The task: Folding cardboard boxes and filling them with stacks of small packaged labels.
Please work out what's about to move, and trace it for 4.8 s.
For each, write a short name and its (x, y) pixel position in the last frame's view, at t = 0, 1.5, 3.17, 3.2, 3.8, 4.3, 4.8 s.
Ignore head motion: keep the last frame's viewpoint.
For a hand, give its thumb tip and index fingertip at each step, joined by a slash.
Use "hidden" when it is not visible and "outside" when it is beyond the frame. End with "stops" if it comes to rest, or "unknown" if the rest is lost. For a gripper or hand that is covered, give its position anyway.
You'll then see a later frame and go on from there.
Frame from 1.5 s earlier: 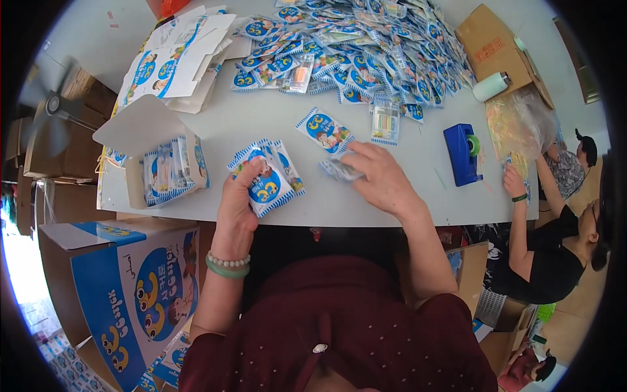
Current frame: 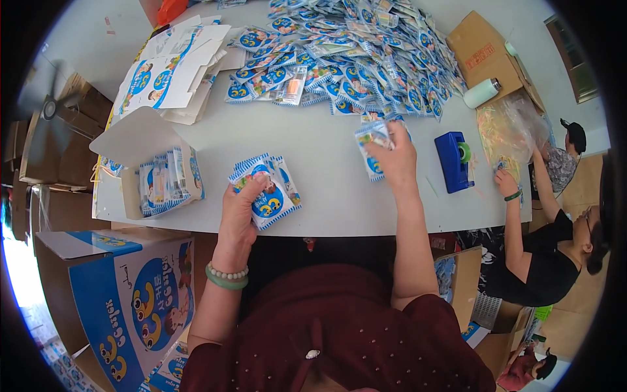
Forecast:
stack of blue and white packets: (266, 191) (266, 191) (250, 204) (250, 204) (243, 200) (263, 186) (149, 183)
small bunch of blue and white packets: (374, 148) (305, 110) (293, 154) (291, 155) (300, 158) (285, 183) (159, 183)
left hand: (263, 176)/(262, 174) (264, 176)/(264, 172) (248, 193)/(245, 188) (248, 193)/(246, 188) (246, 188)/(241, 181) (262, 178)/(256, 166) (161, 185)/(145, 157)
right hand: (364, 146)/(376, 135) (295, 107)/(305, 96) (300, 172)/(297, 143) (300, 174)/(295, 145) (306, 173)/(309, 143) (279, 174)/(271, 161) (204, 150)/(196, 139)

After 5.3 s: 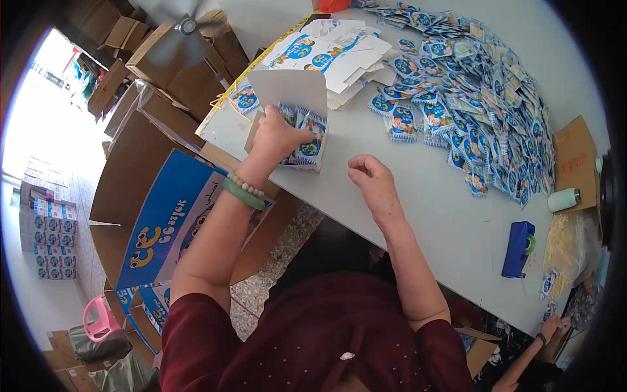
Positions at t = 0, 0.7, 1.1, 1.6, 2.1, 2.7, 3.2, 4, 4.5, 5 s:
small white and blue cardboard box: (292, 135) (293, 132) (301, 131) (377, 168) (384, 174) (382, 174) (383, 176) (389, 178) (380, 170) (384, 175)
stack of blue and white packets: (302, 135) (297, 129) (302, 128) (376, 170) (389, 177) (385, 175) (383, 179) (376, 177) (371, 176) (380, 189)
left hand: (311, 136)/(276, 113) (307, 153)/(294, 122) (303, 142)/(295, 117) (347, 171)/(348, 153) (392, 200)/(402, 181) (385, 198)/(396, 181) (363, 159)/(358, 137) (358, 175)/(344, 173) (350, 168)/(356, 172) (364, 174)/(358, 180)
right hand: (351, 171)/(349, 166) (316, 147)/(319, 141) (322, 146)/(322, 132) (415, 188)/(407, 166) (422, 193)/(424, 184) (405, 169)/(404, 150) (405, 170)/(408, 149) (410, 167)/(404, 159) (385, 163)/(388, 158) (361, 160)/(359, 159)

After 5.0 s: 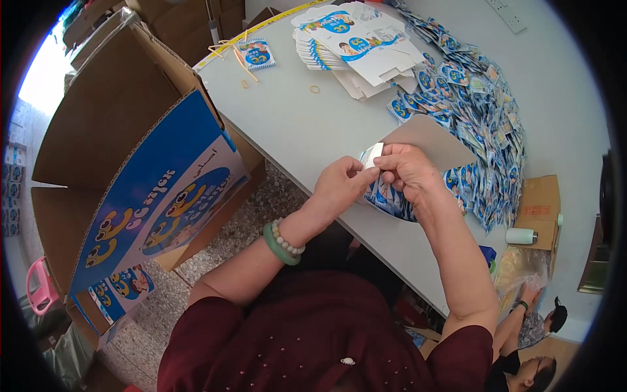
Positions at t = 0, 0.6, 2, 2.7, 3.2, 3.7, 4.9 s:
left hand: (378, 175)/(364, 178) (377, 184)/(359, 172) (359, 210)/(388, 174) (380, 211)/(395, 186) (380, 215)/(400, 184) (373, 206)/(396, 184) (358, 201)/(385, 194)
right hand: (376, 160)/(374, 158) (386, 163)/(383, 157) (405, 189)/(403, 175) (411, 213)/(415, 187) (410, 206)/(410, 188) (390, 213)/(403, 189) (395, 219)/(402, 198)

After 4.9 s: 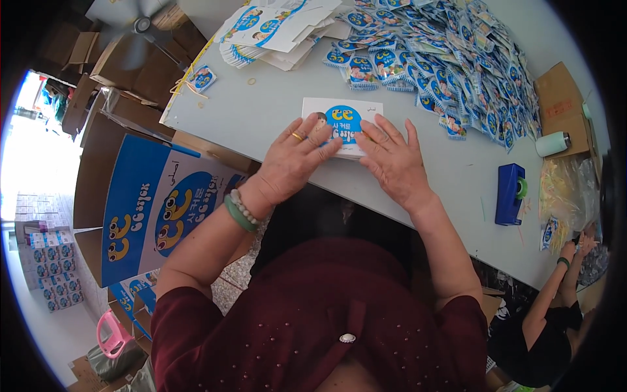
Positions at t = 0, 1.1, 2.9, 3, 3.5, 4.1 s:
small white and blue cardboard box: (342, 126) (344, 116) (347, 112) (343, 111) (345, 111) (351, 115)
strip of clear tape: hidden (522, 209) hidden hidden (364, 135) hidden
left hand: (319, 158)/(340, 141) (349, 142)/(347, 107) (354, 143)/(350, 116) (351, 142)/(347, 116) (344, 145)/(358, 125) (369, 129)/(369, 108)
right hand: (367, 162)/(361, 138) (519, 217)/(521, 215) (451, 200)/(450, 201) (383, 148)/(382, 154) (362, 134)/(365, 143) (374, 145)/(378, 147)

